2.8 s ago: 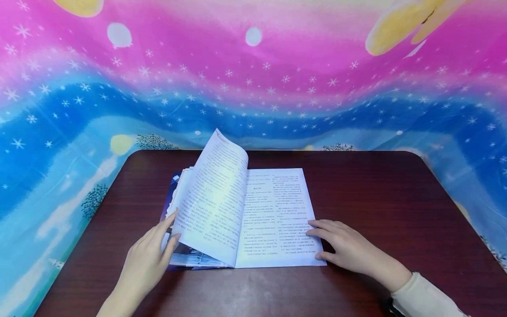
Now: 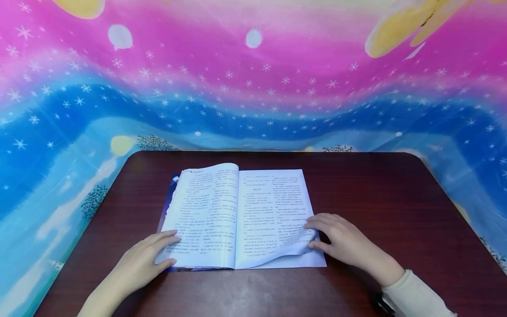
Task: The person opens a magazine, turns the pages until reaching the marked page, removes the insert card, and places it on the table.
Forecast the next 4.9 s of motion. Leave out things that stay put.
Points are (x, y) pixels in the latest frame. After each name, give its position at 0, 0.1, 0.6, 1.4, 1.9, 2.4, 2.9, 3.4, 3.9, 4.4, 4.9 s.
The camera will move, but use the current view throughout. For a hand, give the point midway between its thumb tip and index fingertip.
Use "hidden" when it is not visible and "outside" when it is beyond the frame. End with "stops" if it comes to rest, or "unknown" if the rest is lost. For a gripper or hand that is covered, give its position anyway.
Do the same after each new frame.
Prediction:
right hand: (309, 238) (308, 235) (304, 227) (291, 221) (281, 219) (280, 218) (284, 215) (294, 223) (301, 231) (308, 239) (312, 243)

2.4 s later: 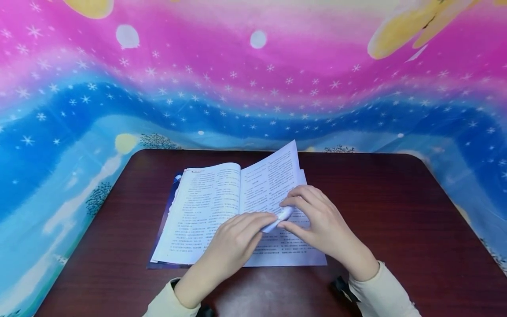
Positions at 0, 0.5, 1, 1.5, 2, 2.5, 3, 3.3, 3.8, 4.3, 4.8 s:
left hand: (273, 225) (261, 220) (233, 222) (207, 229) (191, 232) (181, 235) (174, 242) (178, 249) (180, 252) stops
right hand: (283, 216) (286, 214) (296, 221) (303, 229) (309, 238) (314, 242) (318, 247) (318, 247) (318, 248) (315, 245) (310, 235)

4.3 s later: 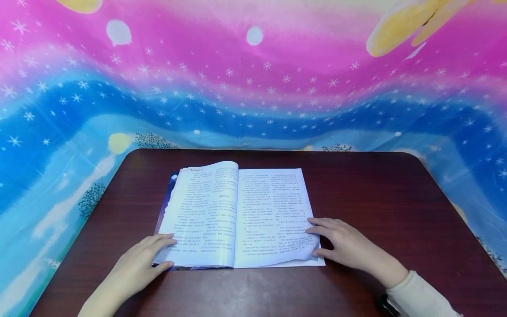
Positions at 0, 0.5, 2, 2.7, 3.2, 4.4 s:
left hand: (177, 255) (177, 255) (223, 232) (262, 230) (270, 229) (212, 220)
right hand: (313, 245) (308, 235) (290, 218) (277, 214) (275, 216) (292, 223)

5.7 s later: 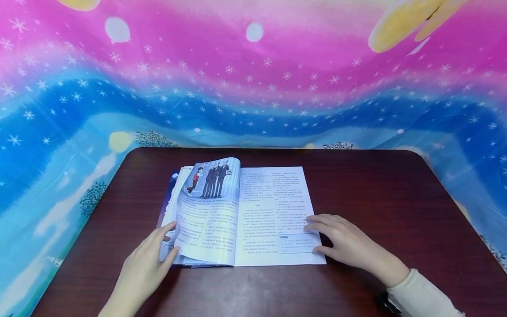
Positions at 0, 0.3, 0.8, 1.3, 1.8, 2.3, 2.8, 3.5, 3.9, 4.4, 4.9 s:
left hand: (179, 237) (177, 240) (173, 244) (180, 244) (184, 247) (183, 247) (184, 247) (197, 243) (223, 237) (258, 229) (273, 225)
right hand: (312, 242) (314, 245) (314, 244) (314, 245) (314, 244) (311, 239) (307, 230) (298, 220) (291, 216) (283, 214) (280, 213)

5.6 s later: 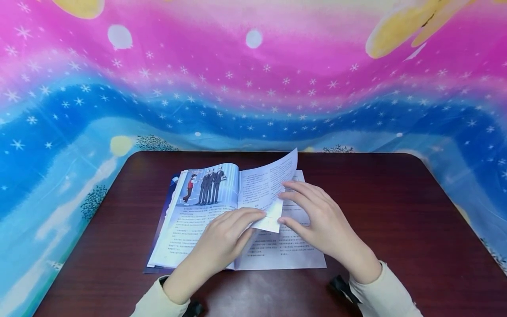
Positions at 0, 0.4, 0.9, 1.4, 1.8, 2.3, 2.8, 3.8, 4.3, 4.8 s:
left hand: (263, 222) (249, 225) (225, 230) (208, 234) (198, 239) (182, 240) (170, 241) (184, 251) stops
right hand: (282, 210) (289, 209) (300, 218) (308, 232) (312, 241) (316, 248) (317, 248) (317, 248) (315, 245) (310, 236)

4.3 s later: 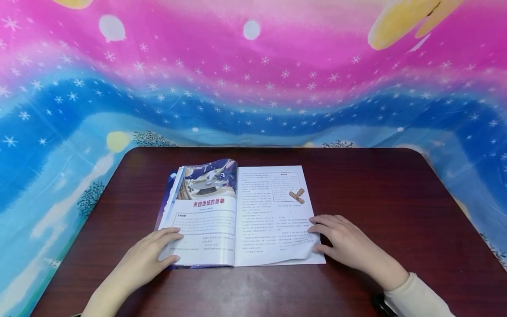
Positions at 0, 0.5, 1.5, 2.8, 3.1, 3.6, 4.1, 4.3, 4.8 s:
left hand: (182, 248) (181, 247) (208, 233) (272, 218) (262, 215) (219, 211) (183, 220) (174, 225) (165, 238)
right hand: (315, 242) (310, 233) (294, 214) (278, 208) (277, 204) (292, 216) (308, 234) (312, 238) (314, 246)

